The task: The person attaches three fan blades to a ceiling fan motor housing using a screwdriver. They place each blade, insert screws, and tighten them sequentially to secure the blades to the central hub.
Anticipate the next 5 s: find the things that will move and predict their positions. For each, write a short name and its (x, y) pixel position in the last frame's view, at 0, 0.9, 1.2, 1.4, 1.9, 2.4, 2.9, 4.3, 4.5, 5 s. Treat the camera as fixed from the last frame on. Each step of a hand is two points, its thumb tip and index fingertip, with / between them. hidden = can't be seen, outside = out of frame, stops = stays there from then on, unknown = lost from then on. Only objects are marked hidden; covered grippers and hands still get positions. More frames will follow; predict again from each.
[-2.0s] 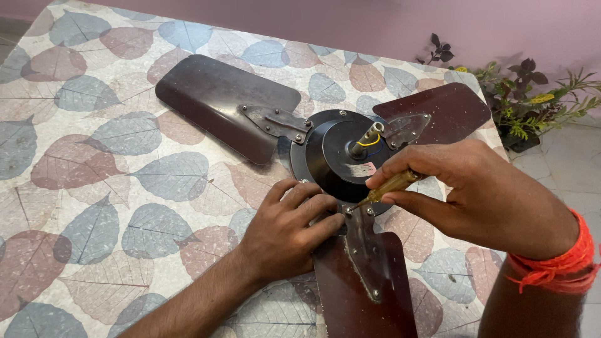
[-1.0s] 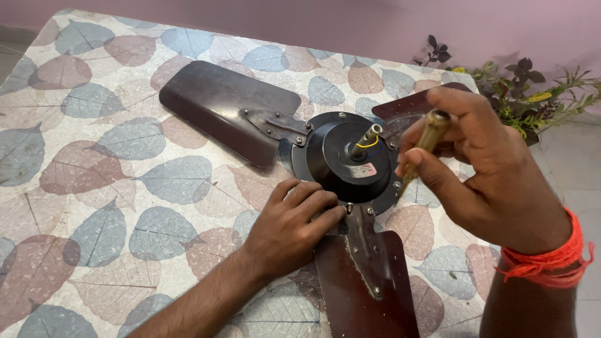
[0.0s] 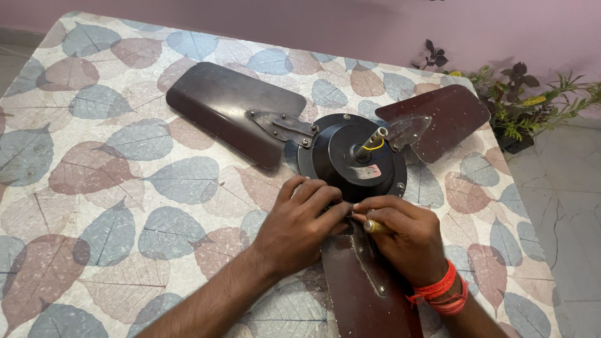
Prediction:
yellow-handled screwdriver: (377, 226) (383, 228) (383, 226) (383, 226) (412, 213) (448, 168) (388, 182) (392, 193) (393, 196) (389, 190)
left hand: (345, 225)/(345, 206) (349, 228)/(347, 207) (348, 228)/(347, 207) (348, 228)/(347, 207) (345, 227)/(346, 201) (332, 225)/(345, 203) (336, 229)/(350, 205) (335, 227)/(354, 210) (336, 228)/(354, 210) (344, 233)/(365, 216)
right hand: (359, 220)/(367, 216) (361, 220)/(367, 216) (366, 216)/(368, 214) (364, 216)/(370, 215) (396, 205)/(396, 202) (439, 182)/(437, 168) (383, 196)/(379, 170) (388, 201)/(384, 175) (383, 206)/(393, 193) (381, 184)/(421, 203)

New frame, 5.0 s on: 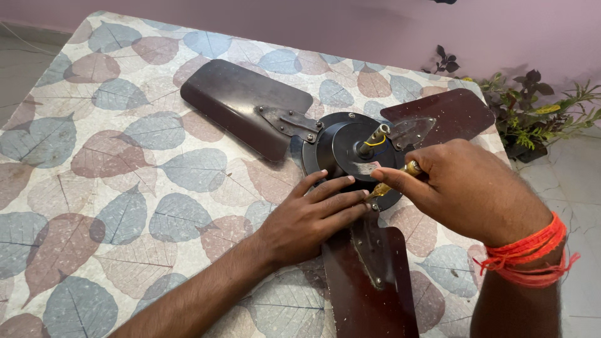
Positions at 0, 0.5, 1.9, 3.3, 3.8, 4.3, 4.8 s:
yellow-handled screwdriver: (391, 182) (370, 160) (394, 191) (387, 188) stops
left hand: (346, 223)/(367, 208) (346, 225)/(365, 204) (338, 230)/(360, 214) (393, 189)/(396, 181) (392, 189)/(390, 182) (392, 185)/(392, 177) (390, 186)/(385, 183)
right hand: (383, 175)/(422, 196) (390, 172)/(389, 134) (387, 172)/(402, 174) (392, 185)/(424, 199) (394, 185)/(421, 196) (391, 180)/(410, 186) (389, 185)/(415, 186)

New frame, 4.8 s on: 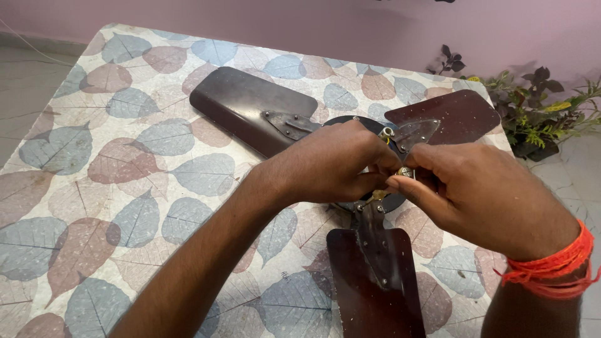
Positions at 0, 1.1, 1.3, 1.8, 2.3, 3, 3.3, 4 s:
yellow-handled screwdriver: (389, 185) (389, 187) (388, 188) (386, 188) (383, 189) (455, 170) (438, 194) hidden
three-blade ceiling fan: (362, 163) (362, 163) (362, 163) (362, 163) (365, 164) (385, 160) (382, 159) (381, 152)
left hand: (391, 187)/(386, 184) (393, 197)/(391, 188) (393, 201)/(387, 188) (392, 196)/(385, 187) (386, 194)/(383, 185) (376, 179)/(369, 179) (376, 169)/(367, 173) (375, 111)/(352, 156)
right hand: (390, 186)/(417, 186) (393, 185)/(417, 190) (384, 183)/(413, 191) (397, 186)/(420, 194) (386, 182)/(409, 187) (499, 144)/(467, 158) (444, 143)/(436, 169) (429, 130)/(415, 160)

